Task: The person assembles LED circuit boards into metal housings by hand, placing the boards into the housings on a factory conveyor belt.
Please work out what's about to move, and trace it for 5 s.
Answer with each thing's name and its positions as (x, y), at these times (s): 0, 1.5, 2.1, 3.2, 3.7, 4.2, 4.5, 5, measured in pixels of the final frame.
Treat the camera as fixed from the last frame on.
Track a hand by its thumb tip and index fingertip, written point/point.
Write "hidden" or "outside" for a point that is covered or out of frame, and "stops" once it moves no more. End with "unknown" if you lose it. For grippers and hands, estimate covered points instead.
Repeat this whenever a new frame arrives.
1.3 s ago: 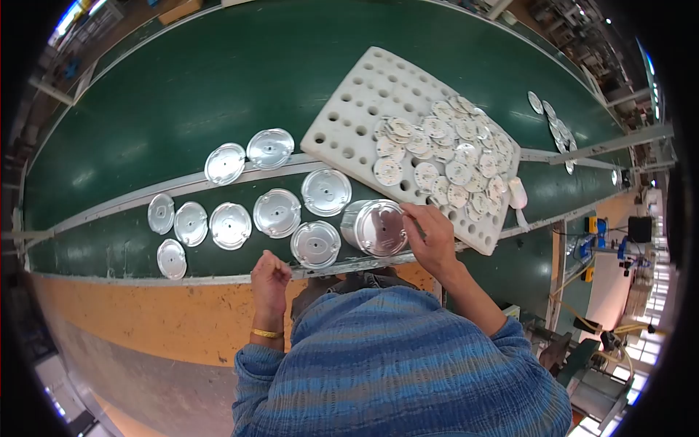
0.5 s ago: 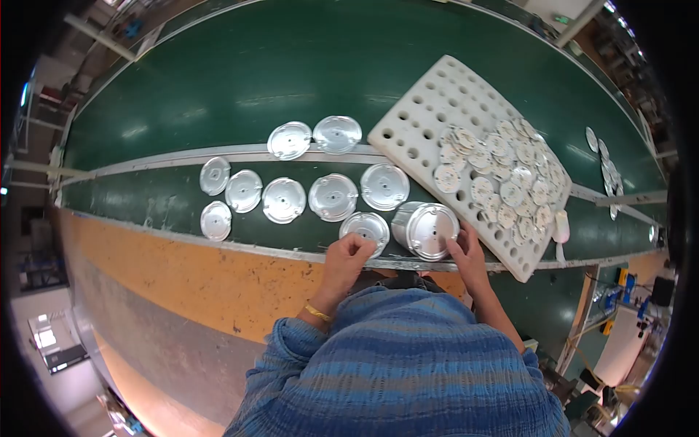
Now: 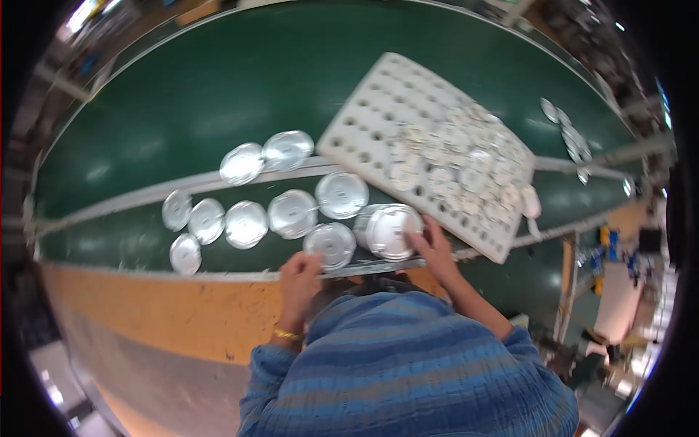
round silver metal housing: (186, 255) (186, 253) (184, 258) (455, 234) (456, 233) (459, 235) (456, 235) (463, 237)
round white LED board: hidden hidden (460, 172) (452, 236) (455, 236) (459, 237) (452, 238) (457, 241)
left hand: (318, 258)/(318, 269) (174, 260)/(173, 262) (169, 268)/(169, 266) (412, 232)/(415, 221) (424, 239)/(422, 226) (426, 239)/(424, 227) (424, 239)/(424, 229) (430, 239)/(429, 228)
right hand: (412, 238)/(423, 220) (464, 201)/(458, 187) (476, 171)/(478, 172) (461, 228)/(461, 220) (460, 231)/(465, 222) (463, 233)/(471, 226) (477, 236)/(490, 216) (466, 242)/(475, 224)

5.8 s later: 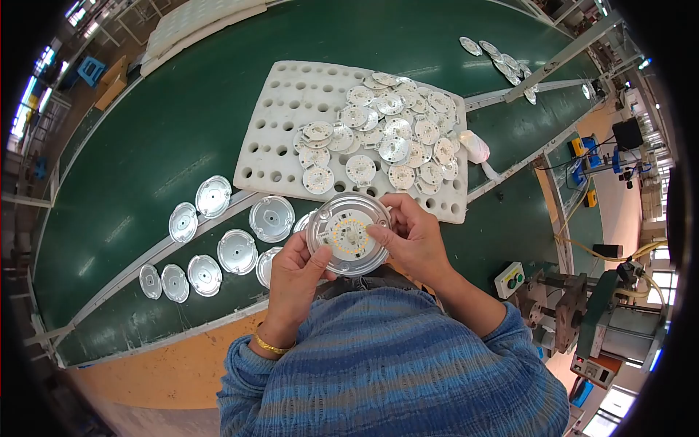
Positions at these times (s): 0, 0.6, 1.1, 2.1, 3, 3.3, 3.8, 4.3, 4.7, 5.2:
round silver metal housing: (349, 234) (358, 231) (367, 228) (486, 237) stops
round silver metal housing: (265, 268) (265, 268) (265, 268) (278, 268) (265, 274) (268, 250) (333, 231) (356, 232) (353, 234) (357, 238)
round white LED board: (351, 236) (361, 231) (372, 229) (486, 237) stops
round white LED board: (431, 173) (431, 173) (431, 173) (431, 173) (431, 173) (432, 172) (435, 195) (362, 236) stops
left hand: (328, 246)/(328, 232) (342, 241)/(340, 228) (351, 239)/(349, 226) (261, 280)/(258, 278) (247, 287)/(246, 291) (251, 278)/(241, 262) (308, 254)/(304, 232) (332, 254)/(332, 230) (338, 252)/(333, 235) (339, 250)/(337, 238)
right hand: (372, 231)/(379, 211) (384, 228)/(390, 206) (397, 226)/(400, 207) (495, 248)/(494, 249) (440, 175)/(450, 173) (435, 175)/(442, 171) (444, 196)/(445, 181) (382, 231)/(381, 222) (377, 236)/(384, 226) (381, 237)/(391, 225)

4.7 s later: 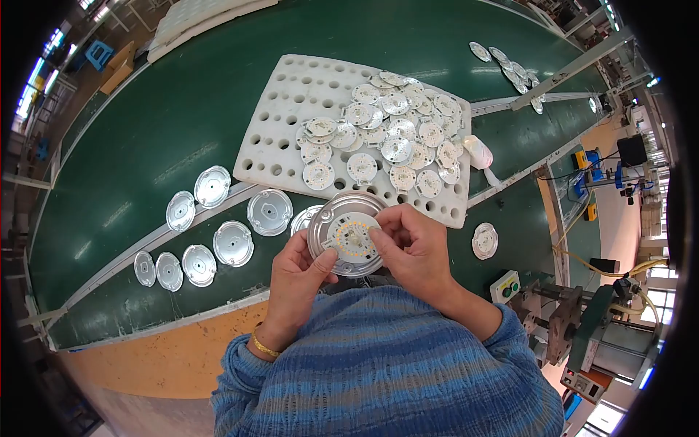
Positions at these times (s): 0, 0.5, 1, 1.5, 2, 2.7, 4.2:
round silver metal housing: (351, 233) (357, 236) (361, 236) (358, 235) (352, 233) (353, 228) (481, 199)
round white LED board: (354, 238) (358, 240) (360, 239) (359, 239) (353, 237) (354, 233) (479, 200)
right hand: (375, 235)/(382, 226) (378, 237)/(389, 226) (378, 233)/(387, 211) (377, 232)/(384, 212) (373, 233)/(379, 209) (372, 227)/(379, 207) (491, 212)/(490, 207)

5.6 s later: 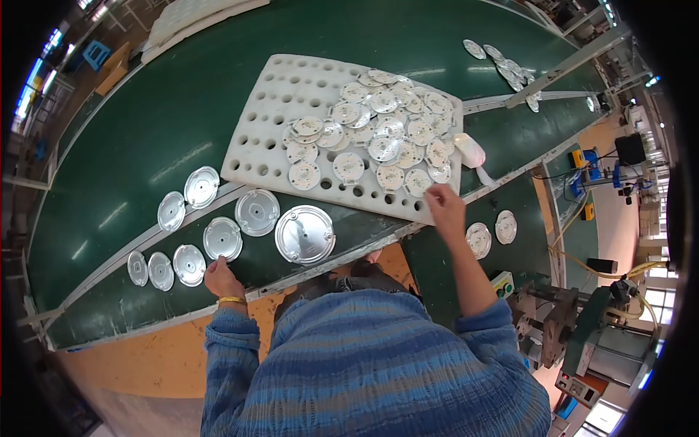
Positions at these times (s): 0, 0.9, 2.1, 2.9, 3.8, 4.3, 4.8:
round silver metal housing: (223, 239) (226, 235) (314, 234) (314, 239) (319, 244) stops
round white LED board: (417, 182) (422, 187) (318, 240) (318, 241) (321, 246) stops
left hand: (220, 256)/(218, 260) (222, 263)/(210, 248) (295, 250)/(298, 223) (293, 251)/(297, 232) (294, 252)/(301, 235) stops
right hand: (428, 196)/(431, 190) (420, 198)/(432, 178) (336, 232)/(342, 228) (335, 238)/(348, 232) (339, 241)/(350, 218) stops

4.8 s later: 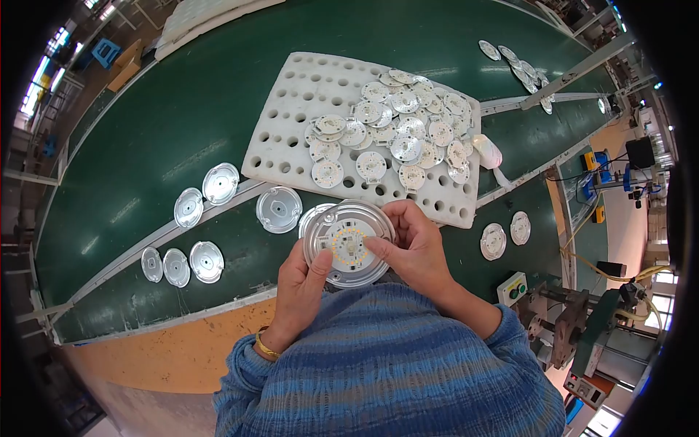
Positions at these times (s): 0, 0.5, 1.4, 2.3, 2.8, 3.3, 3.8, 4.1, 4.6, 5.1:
round silver metal housing: (349, 244) (349, 240) (347, 238) (397, 236) (427, 233) (428, 232) (426, 233) (476, 224) (545, 243) (537, 247)
round white LED board: (351, 247) (350, 243) (348, 241) (397, 238) (428, 236) (428, 234) (426, 235) (476, 225) (545, 243) (537, 247)
left hand: (326, 249)/(333, 235) (326, 248)/(331, 236) (327, 246)/(331, 230) (350, 234)/(362, 228) (385, 230)/(392, 231) (389, 229)/(396, 233) (384, 228)/(391, 233) (386, 222)/(395, 234) (391, 217)/(400, 227) (383, 224)/(390, 229)
right hand: (370, 243)/(380, 219) (370, 236)/(378, 216) (369, 236)/(379, 215) (415, 227)/(411, 224) (440, 231)/(437, 227) (440, 230)/(438, 226) (440, 226)/(435, 224) (473, 225)/(468, 224) (541, 259)/(541, 255) (535, 258)/(532, 257)

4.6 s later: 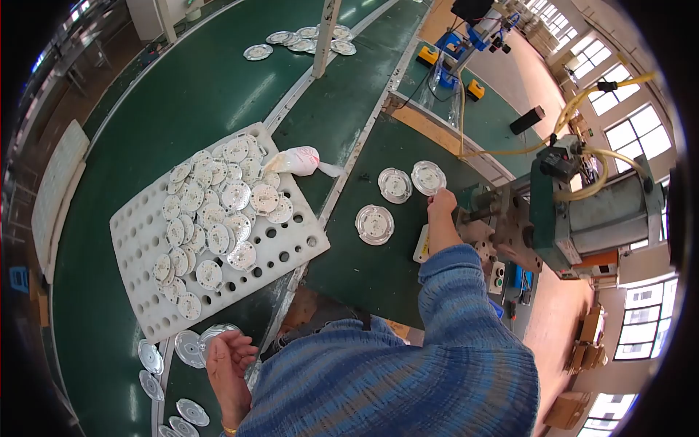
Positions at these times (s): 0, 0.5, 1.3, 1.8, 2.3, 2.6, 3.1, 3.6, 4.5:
round silver metal housing: (428, 178) (431, 181) (413, 203) (387, 235) stops
round silver metal housing: (192, 412) (192, 412) (192, 412) (193, 413) (191, 412) (180, 409) (180, 406) (171, 396) (189, 391)
round white LED board: (428, 178) (431, 181) (413, 203) (387, 235) stops
round white LED board: (209, 274) (209, 274) (209, 274) (209, 274) (207, 275) (213, 272) (213, 271) (204, 369) (202, 343)
left hand: (215, 340)/(234, 335) (219, 345)/(234, 338) (206, 426)/(211, 427) (204, 424)/(209, 425) (200, 425)/(201, 424) (194, 422)/(186, 414) (192, 418)/(181, 405) (197, 407)/(174, 392) (197, 403)/(186, 388)
right hand: (441, 189)/(438, 186) (439, 189)/(435, 190) (371, 176)/(368, 175) (220, 343)/(208, 332) (209, 285)/(194, 272) (213, 284)/(196, 271) (205, 283)/(208, 276) (191, 378)/(192, 376) (191, 356)/(199, 354)

